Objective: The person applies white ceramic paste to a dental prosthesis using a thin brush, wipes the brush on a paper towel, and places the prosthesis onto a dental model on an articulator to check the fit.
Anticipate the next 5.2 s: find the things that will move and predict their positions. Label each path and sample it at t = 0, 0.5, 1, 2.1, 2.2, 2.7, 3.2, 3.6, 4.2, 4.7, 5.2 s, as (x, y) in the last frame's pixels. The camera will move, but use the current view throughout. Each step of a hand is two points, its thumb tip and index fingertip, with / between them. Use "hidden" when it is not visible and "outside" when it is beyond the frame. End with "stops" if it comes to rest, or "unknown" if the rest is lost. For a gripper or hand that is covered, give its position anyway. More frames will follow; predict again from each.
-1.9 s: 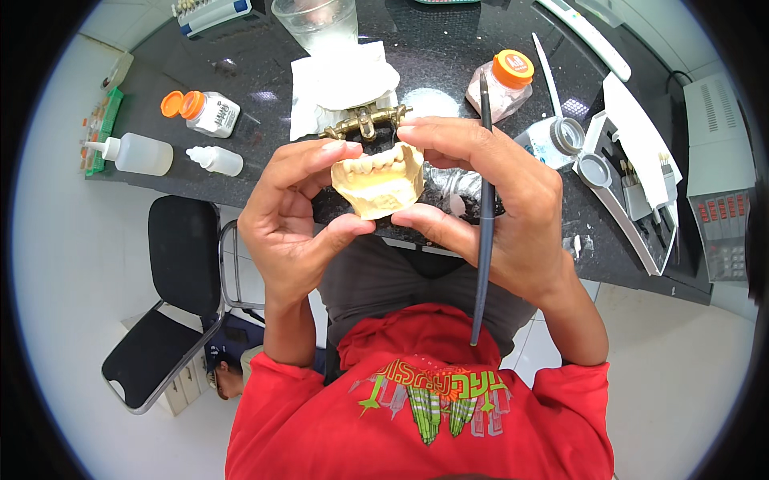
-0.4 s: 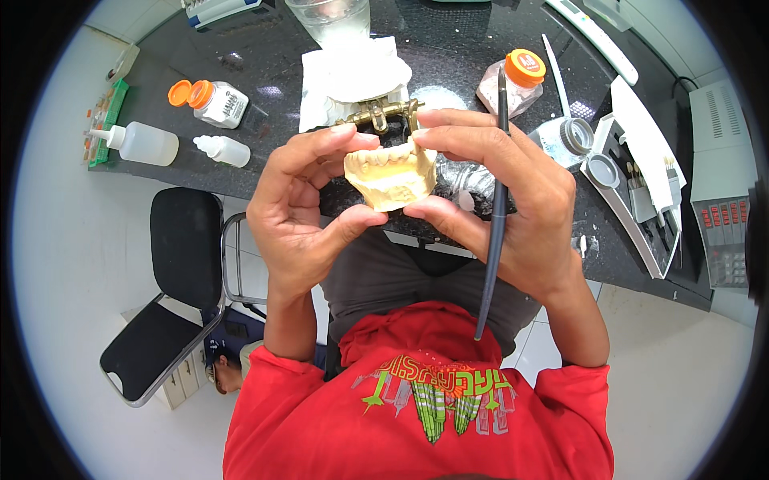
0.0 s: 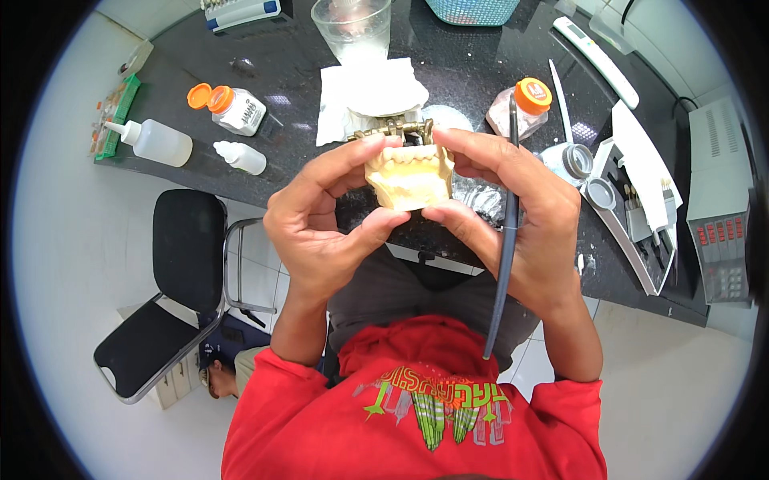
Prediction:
yellow dental model with prosthesis on brass articulator: (407, 166) (411, 168) (408, 180) (406, 173) (405, 171) (406, 176) (411, 175) (403, 126) (407, 153) (408, 183) (406, 179)
thin dark blue brush: (509, 230) (512, 240) (510, 237) (494, 249) (493, 248) (495, 240) (484, 242) (497, 217) (492, 229) (490, 234) (486, 256)
left hand: (411, 215)/(370, 135) (414, 212)/(373, 140) (407, 223)/(386, 146) (388, 211)/(363, 118) (389, 208)/(361, 111) (408, 221)/(349, 110) (405, 216)/(387, 153) (396, 164)/(382, 106) (405, 196)/(366, 115) (408, 228)/(379, 148) (417, 242)/(374, 137)
right hand: (433, 211)/(445, 131) (442, 209)/(449, 133) (441, 215)/(445, 144) (432, 209)/(448, 134) (431, 207)/(447, 126) (433, 219)/(451, 130) (424, 215)/(447, 120) (422, 170)/(448, 72) (426, 197)/(455, 92) (421, 230)/(457, 114) (416, 228)/(467, 117)

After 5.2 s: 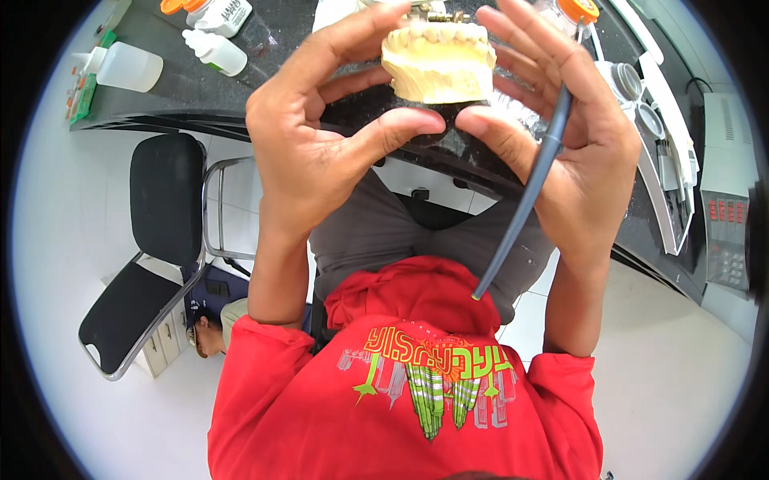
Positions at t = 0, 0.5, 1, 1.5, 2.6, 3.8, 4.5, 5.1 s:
yellow dental model with prosthesis on brass articulator: (437, 53) (430, 46) (439, 50) (431, 52) (431, 48) (431, 68) (429, 66) (435, 63)
thin dark blue brush: (544, 158) (566, 196) (539, 174) (541, 161) (533, 159) (532, 136) (529, 141) (586, 159)
left hand: (444, 142)/(394, 7) (470, 133)/outside (436, 97)/outside (434, 89)/outside (440, 100)/(388, 1) (420, 131)/(384, 28) (418, 125)/(382, 21) (376, 56)/(358, 24)
right hand: (454, 110)/outside (534, 96)/(538, 54) (473, 101)/(515, 19) (464, 93)/(493, 12) (466, 91)/(487, 20) (445, 128)/(477, 44) (448, 128)/(479, 43) (510, 109)/(534, 79)

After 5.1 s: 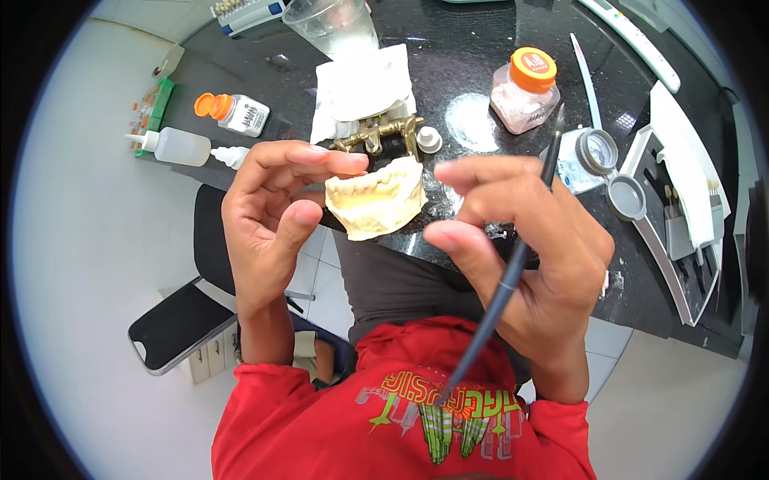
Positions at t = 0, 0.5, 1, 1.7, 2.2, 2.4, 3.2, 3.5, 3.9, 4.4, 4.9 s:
thin dark blue brush: (517, 264) (468, 237) (499, 242) (491, 234) (497, 274) (481, 253) (472, 252) (497, 259) (469, 232) (469, 242) (460, 242)
left hand: (316, 205)/(320, 160) (319, 189)/(327, 175) (333, 184)/(345, 170) (335, 190)/(340, 174) (355, 298)/(327, 149) (366, 296)/(321, 150) (356, 289)/(319, 149) (372, 262)/(342, 159) (327, 181)/(342, 168) stops
right hand: (437, 224)/(460, 191) (416, 169)/(409, 158) (418, 171)/(417, 160) (409, 178)/(403, 157) (427, 244)/(444, 185) (401, 248)/(426, 168) (392, 238)/(420, 164) (435, 205)/(447, 156) (404, 165)/(406, 151) (395, 168)/(394, 161) (396, 162)/(394, 159)

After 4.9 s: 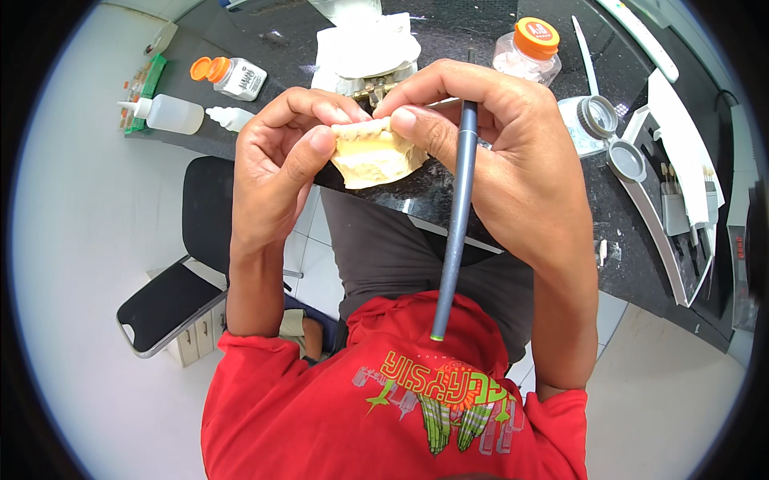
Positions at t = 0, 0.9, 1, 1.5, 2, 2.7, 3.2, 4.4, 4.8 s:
thin dark blue brush: (460, 198) (479, 199) (483, 200) (495, 205) (483, 207) (477, 201) (473, 192) (476, 230) (471, 212)
left hand: (322, 134)/(338, 120) (327, 128)/(350, 122) (327, 129)/(350, 122) (319, 126)/(344, 117) (317, 135)/(340, 101) (375, 189)/(348, 96) (380, 182)/(360, 96) (369, 187)/(309, 115) (385, 186)/(355, 111)
right hand: (397, 114)/(395, 114) (396, 116)/(394, 115) (398, 116)/(394, 115) (397, 115)/(397, 111) (401, 141)/(413, 98) (404, 182)/(420, 105) (384, 186)/(384, 96) (390, 202)/(420, 96) (393, 187)/(396, 108)

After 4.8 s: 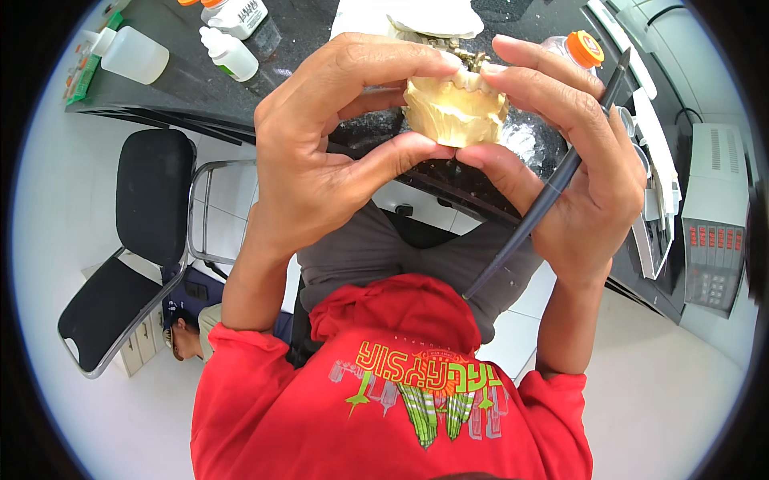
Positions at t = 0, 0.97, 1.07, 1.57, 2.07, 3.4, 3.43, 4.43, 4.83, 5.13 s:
yellow dental model with prosthesis on brass articulator: (454, 101) (490, 64) (494, 61) (500, 59) (496, 72) (462, 107) (462, 106) (475, 132) stops
thin dark blue brush: (556, 184) (599, 172) (602, 171) (606, 164) (615, 168) (639, 270) (640, 268) outside (544, 17) (513, 18)
left hand: (438, 149)/(433, 59) (498, 112)/outside (505, 113)/outside (517, 125)/outside (510, 140)/outside (461, 168)/(381, 35) (459, 168)/(380, 38) (466, 189)/(465, 96) (468, 177)/(458, 104) (464, 178)/(458, 98)
right hand: (454, 150)/(497, 69) (515, 115)/(553, 45) (519, 115)/(555, 47) (534, 110)/(561, 46) (568, 103)/(555, 56) (662, 222)/(616, 181) (657, 219)/(625, 191) outside (506, 4)/outside (488, 12)/(498, 4)

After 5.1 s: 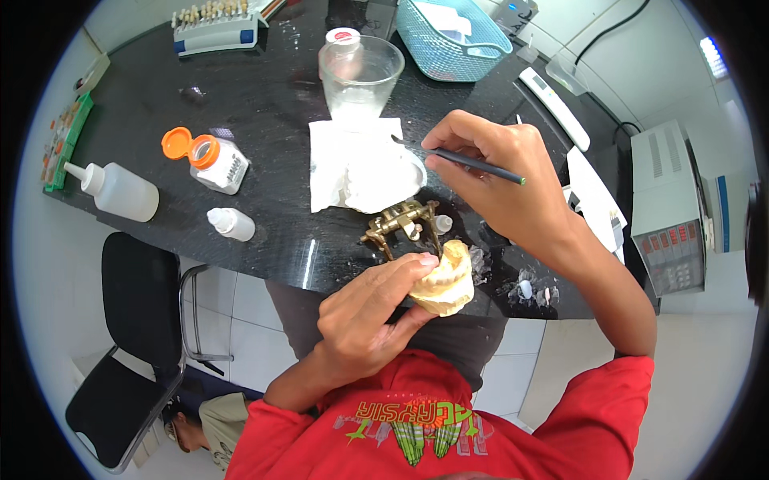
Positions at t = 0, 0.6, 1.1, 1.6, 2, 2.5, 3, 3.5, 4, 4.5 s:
yellow dental model with prosthesis on brass articulator: (440, 271) (428, 253) (437, 252) (456, 254) (456, 252) (491, 259) stops
thin dark blue brush: (463, 160) (602, 326) (588, 318) (587, 315) (586, 316) (595, 322) (569, 321) (562, 319) (565, 319) (574, 313)
left hand: (437, 301)/(427, 255) (435, 282)/(385, 235) (445, 278)/(400, 239) (486, 295)/(396, 241) (478, 291)/(406, 253) (491, 297)/(461, 256) (494, 300)/(482, 262) (497, 300)/(490, 261) (499, 299)/(490, 258) (498, 299)/(485, 253)
right hand: (443, 157)/(450, 147) (581, 306)/(586, 302) (562, 302)/(568, 300) (561, 307)/(569, 302) (559, 308)/(567, 302) (581, 328)/(588, 307) (529, 310)/(563, 295) (520, 302)/(549, 292) (524, 298)/(549, 287) (530, 306)/(563, 290)

